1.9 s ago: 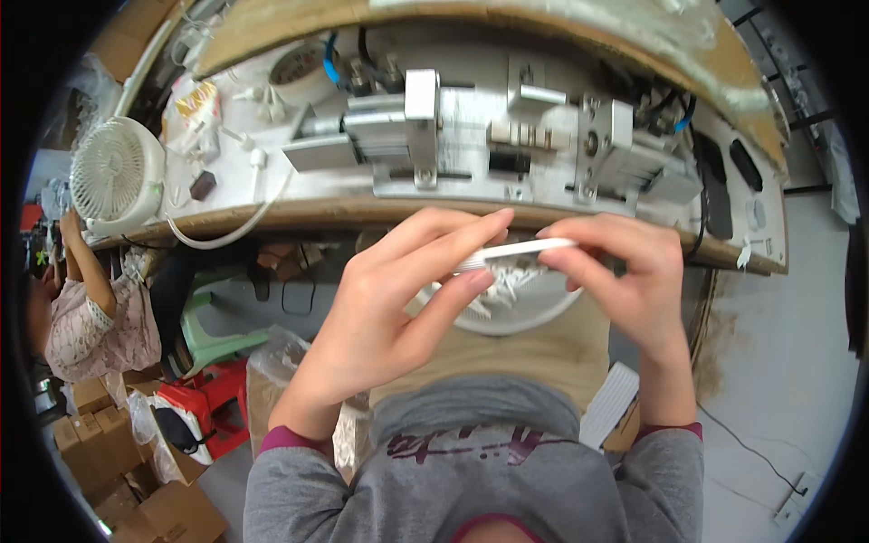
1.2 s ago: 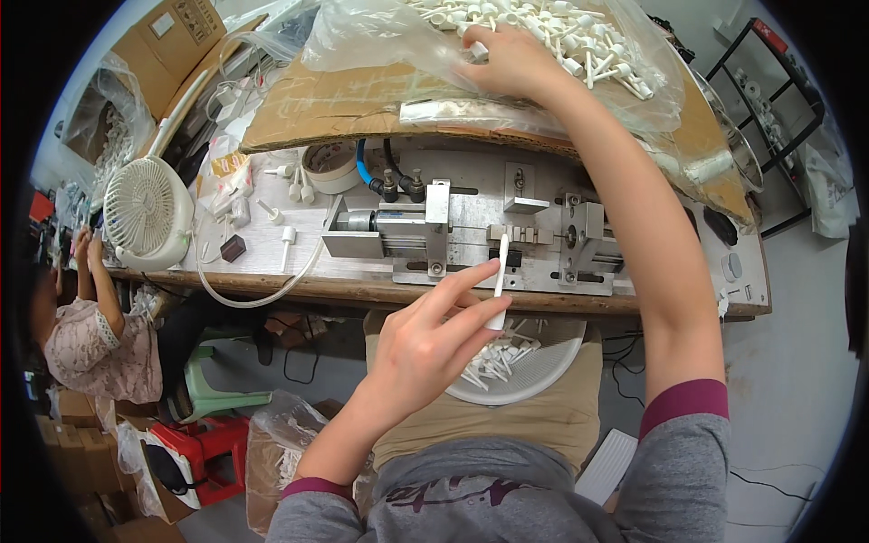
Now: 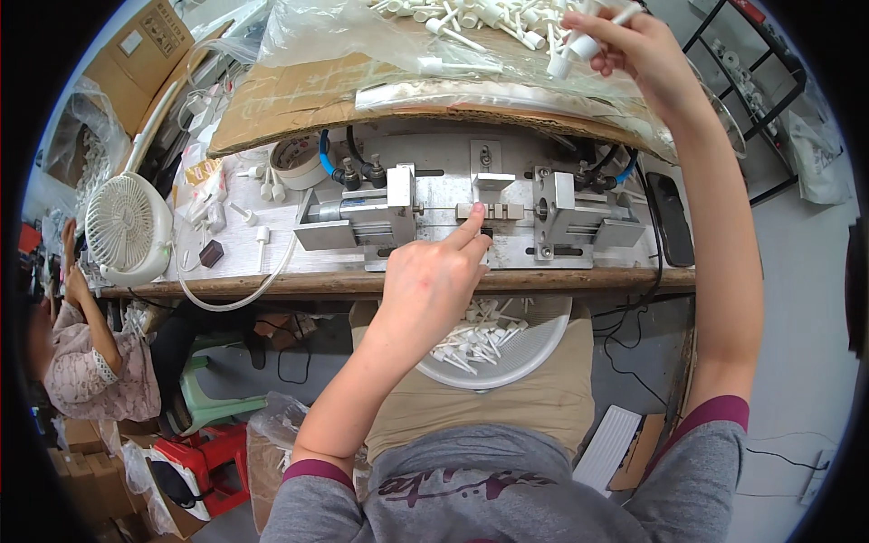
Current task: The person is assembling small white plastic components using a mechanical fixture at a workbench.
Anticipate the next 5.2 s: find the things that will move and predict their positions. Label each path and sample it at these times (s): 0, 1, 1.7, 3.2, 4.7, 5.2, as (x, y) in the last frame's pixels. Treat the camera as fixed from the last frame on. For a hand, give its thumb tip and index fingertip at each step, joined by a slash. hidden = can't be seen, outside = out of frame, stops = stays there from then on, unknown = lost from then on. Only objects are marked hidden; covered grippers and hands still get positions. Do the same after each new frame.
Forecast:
white plastic stem with cap: (595, 39) (605, 232) (479, 235) hidden hidden hidden
white plastic stem with cap: (563, 54) (632, 247) (575, 259) (475, 202) (474, 201) hidden
white plastic stem with cap: hidden hidden hidden (442, 49) (518, 222) (475, 203)
left hand: (484, 269)/(484, 239) (479, 270)/(482, 243) (478, 286)/(485, 257) (478, 269)/(481, 246) (482, 274)/(479, 248) (480, 378)/(476, 351)
right hand: (576, 29)/(576, 36) (562, 214)/(565, 190) (541, 240)/(557, 222) (462, 60)/(457, 48) (520, 266)/(522, 236) (491, 271)/(492, 258)

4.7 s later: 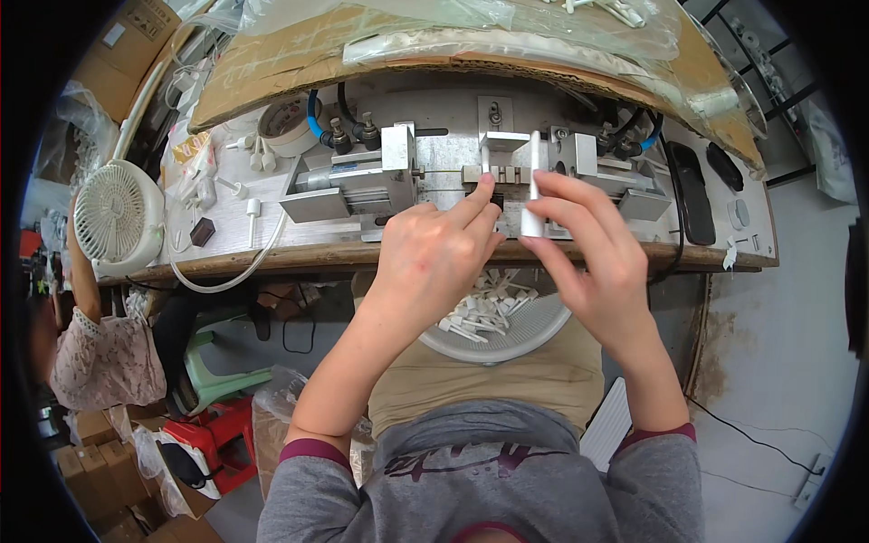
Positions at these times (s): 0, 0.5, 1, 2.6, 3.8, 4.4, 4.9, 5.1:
white plastic stem with cap: (534, 187) (486, 164) (484, 220) hidden hidden hidden hidden hidden
clear plastic bag of white parts: (543, 16) (543, 16) (543, 16) (543, 16) outside outside outside outside
left hand: (493, 245)/(490, 215) (488, 357)/(485, 328) (503, 370)/(504, 346) (490, 383)/(488, 366) outside/(262, 13) outside unknown
right hand: (536, 239)/(541, 205) (503, 242)/(505, 227) outside (682, 192)/(710, 182) (643, 307)/(660, 283) (576, 338)/(582, 316) (571, 337)/(572, 324) (574, 291)/(579, 278)

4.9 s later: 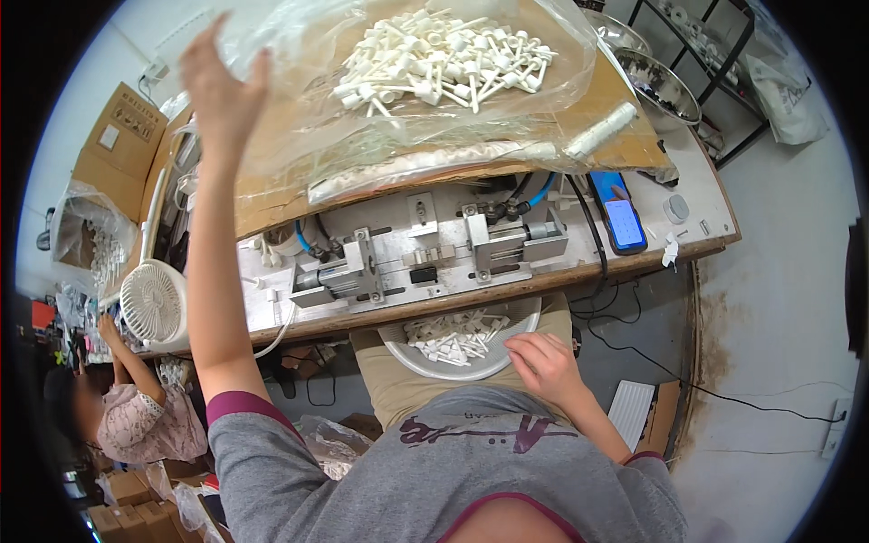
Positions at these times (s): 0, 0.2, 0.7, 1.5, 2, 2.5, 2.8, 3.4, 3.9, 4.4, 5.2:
white plastic stem with cap: hidden hidden hidden hidden hidden hidden (495, 94) (448, 267) (415, 247) (414, 274) hidden
white plastic stem with cap: hidden hidden hidden hidden hidden hidden hidden (390, 139) (330, 178) (399, 277) (422, 253)
left hand: (260, 41)/(227, 17) (371, 124)/(363, 104) (350, 163)/(355, 152) outside outside (413, 372)/(418, 370) (398, 142)/(393, 111) (379, 142)/(368, 130) (357, 178)/(344, 156) (405, 309)/(404, 283) (431, 307)/(430, 289)
right hand: (514, 355)/(511, 346) (485, 326)/(483, 318) (369, 111)/(367, 64) (418, 116)/(407, 83) (427, 117)/(422, 78) (448, 102)/(459, 88) (493, 76)/(497, 71) (464, 294)/(462, 277) (434, 296)/(428, 287) (433, 199)/(425, 181) (454, 176)/(457, 152)

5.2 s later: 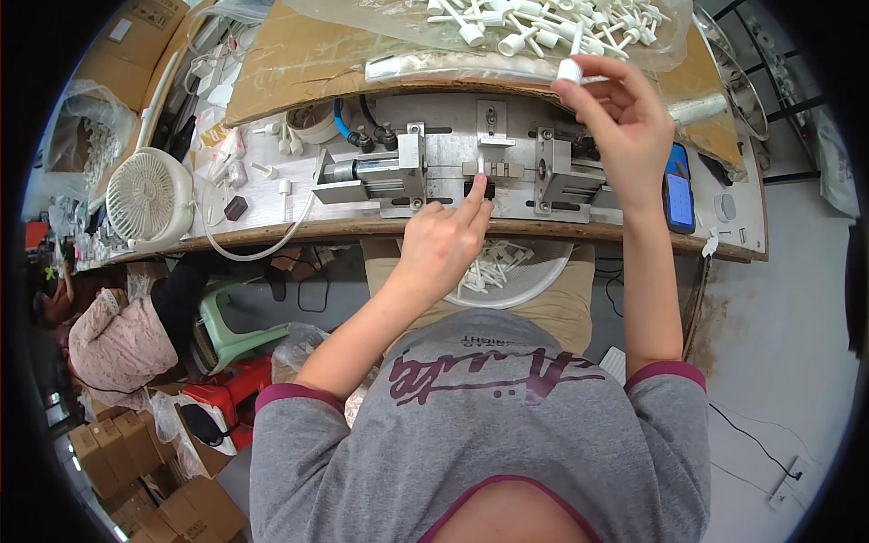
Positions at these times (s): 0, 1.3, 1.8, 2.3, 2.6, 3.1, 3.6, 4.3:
white plastic stem with cap: (573, 60) (479, 193) hidden hidden hidden hidden hidden hidden
white plastic stem with cap: hidden (494, 58) (487, 158) (480, 158) (478, 159) hidden hidden hidden
white plastic stem with cap: hidden hidden (540, 47) (574, 67) (549, 119) (479, 162) (481, 187) hidden
white plastic stem with cap: hidden hidden hidden hidden hidden hidden outside (475, 162)
left hand: (476, 227)/(481, 207) (500, 85)/(492, 66) (479, 219)/(486, 199) (476, 218)/(481, 198) (479, 223)/(481, 201) (496, 17)/(497, 7) outside (476, 226)/(476, 208)
right hand: (561, 91)/(571, 69) (481, 206)/(488, 177) (541, 58)/(537, 35) (552, 88)/(567, 67) (536, 160)/(547, 134) (487, 218)/(487, 201) (512, 165)/(516, 136) (549, 37)/(552, 24)

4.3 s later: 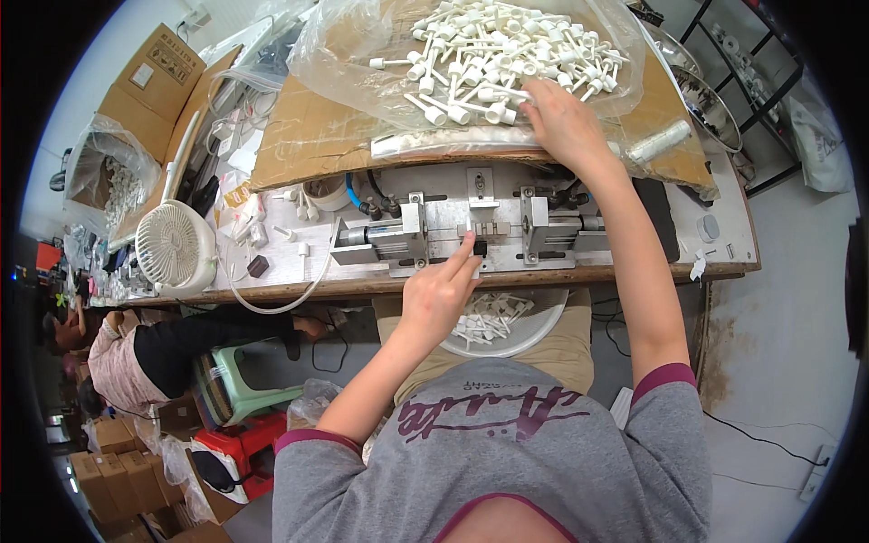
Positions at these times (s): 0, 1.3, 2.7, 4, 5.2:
white plastic stem with cap: hidden (534, 225) (483, 207) (469, 242) hidden
white plastic stem with cap: hidden hidden hidden (552, 206) (472, 219)
left hand: (474, 281)/(473, 265) (477, 274)/(480, 253) (488, 268)/(487, 238) (480, 283)/(474, 262) (470, 121)/(457, 104)
right hand: (524, 104)/(526, 90) (536, 236)/(528, 217) (485, 251)/(476, 228) (535, 216)/(526, 196) (482, 269)/(478, 250)

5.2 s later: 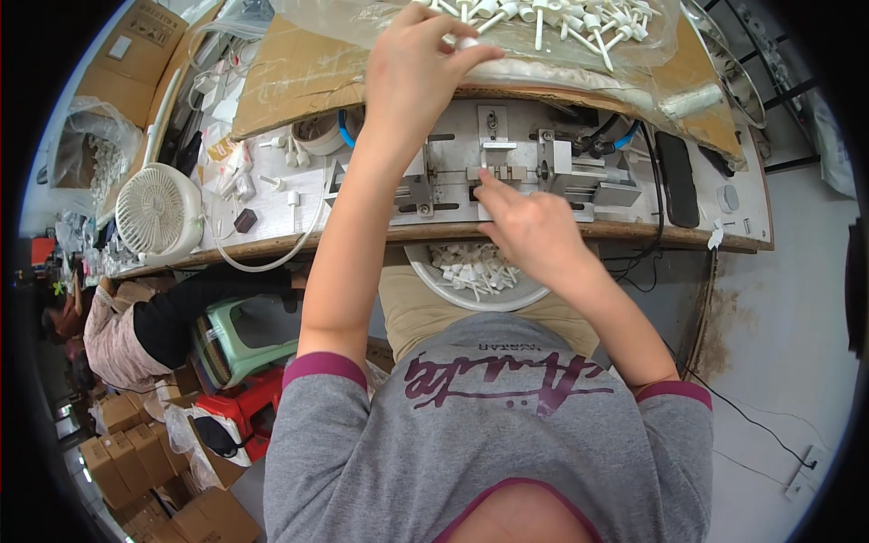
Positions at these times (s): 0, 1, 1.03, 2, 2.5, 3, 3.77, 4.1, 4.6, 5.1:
white plastic stem with cap: (466, 45) (485, 159) (484, 159) hidden hidden hidden hidden hidden hidden hidden
white plastic stem with cap: hidden (506, 11) (505, 10) (509, 192) (485, 170) (486, 168) hidden hidden hidden hidden
white plastic stem with cap: hidden hidden hidden (460, 189) (412, 221) (419, 219) (485, 175) (485, 166) (479, 189) hidden
white plastic stem with cap: hidden hidden hidden hidden (376, 170) (378, 172) (417, 181) (447, 176) (464, 188) (496, 171)
left hand: (485, 52)/(469, 33) (488, 224)/(489, 202) (488, 225)/(490, 201) (473, 195)/(480, 206) (385, 187)/(417, 203) (399, 187)/(423, 205) (442, 199)/(436, 157) (449, 222)/(440, 171) (468, 235)/(469, 208) (503, 227)/(497, 210)
right hand: (493, 217)/(489, 196) outside outside (509, 236)/(512, 205) (487, 219)/(485, 203) (491, 226)/(489, 204) (488, 231)/(487, 212) (489, 223)/(487, 201) (492, 100)/(481, 80) (513, 27)/(513, 23)

